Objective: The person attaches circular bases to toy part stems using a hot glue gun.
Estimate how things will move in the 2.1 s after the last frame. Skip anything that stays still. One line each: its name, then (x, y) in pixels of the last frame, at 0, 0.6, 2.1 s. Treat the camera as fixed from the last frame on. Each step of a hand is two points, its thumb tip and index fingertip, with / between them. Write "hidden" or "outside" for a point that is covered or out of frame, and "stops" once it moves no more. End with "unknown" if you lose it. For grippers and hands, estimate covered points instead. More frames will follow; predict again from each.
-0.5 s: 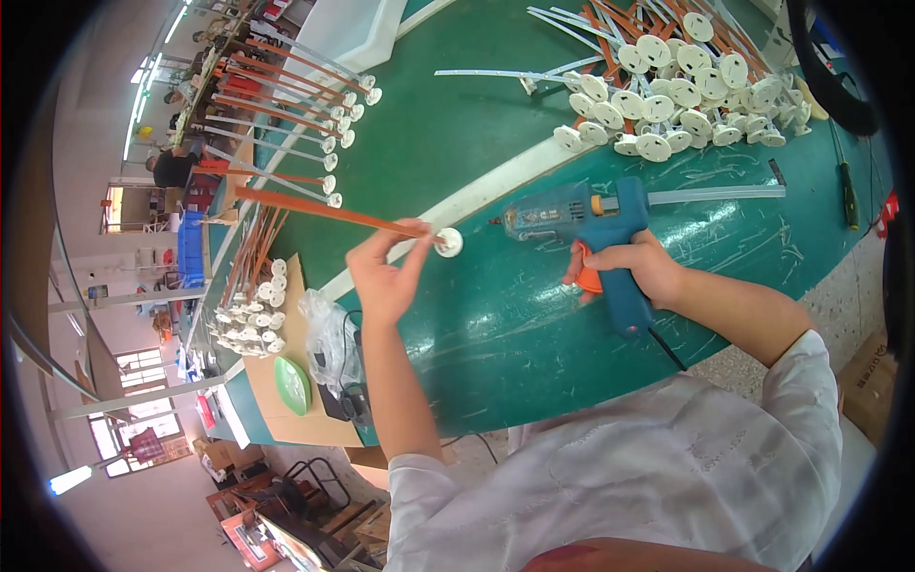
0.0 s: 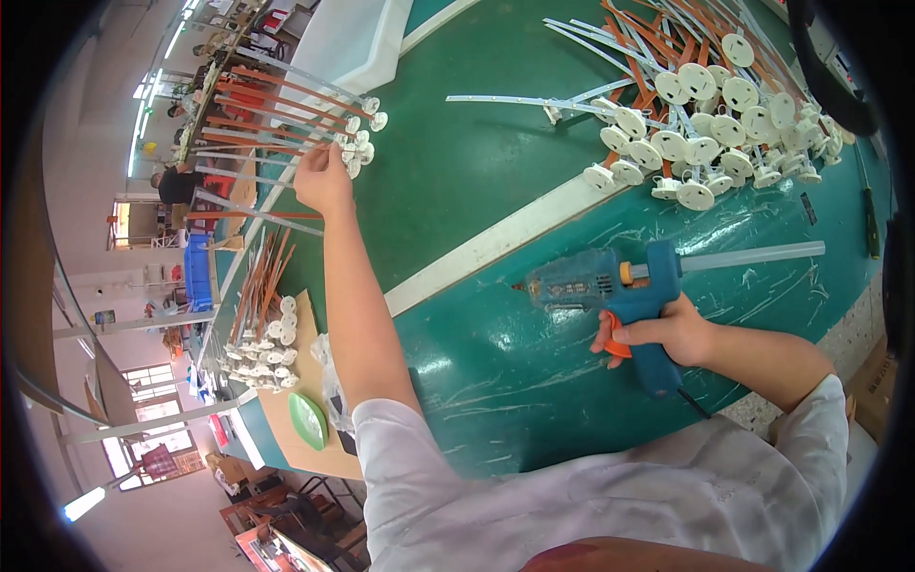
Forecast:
blue hot glue gun: (625, 293) (615, 302) (594, 300)
left hand: (338, 145)/(330, 147) (341, 146)/(336, 160) (467, 219)/(447, 208)
right hand: (619, 337)/(608, 316) (607, 347)/(596, 326) (592, 342)/(578, 305)

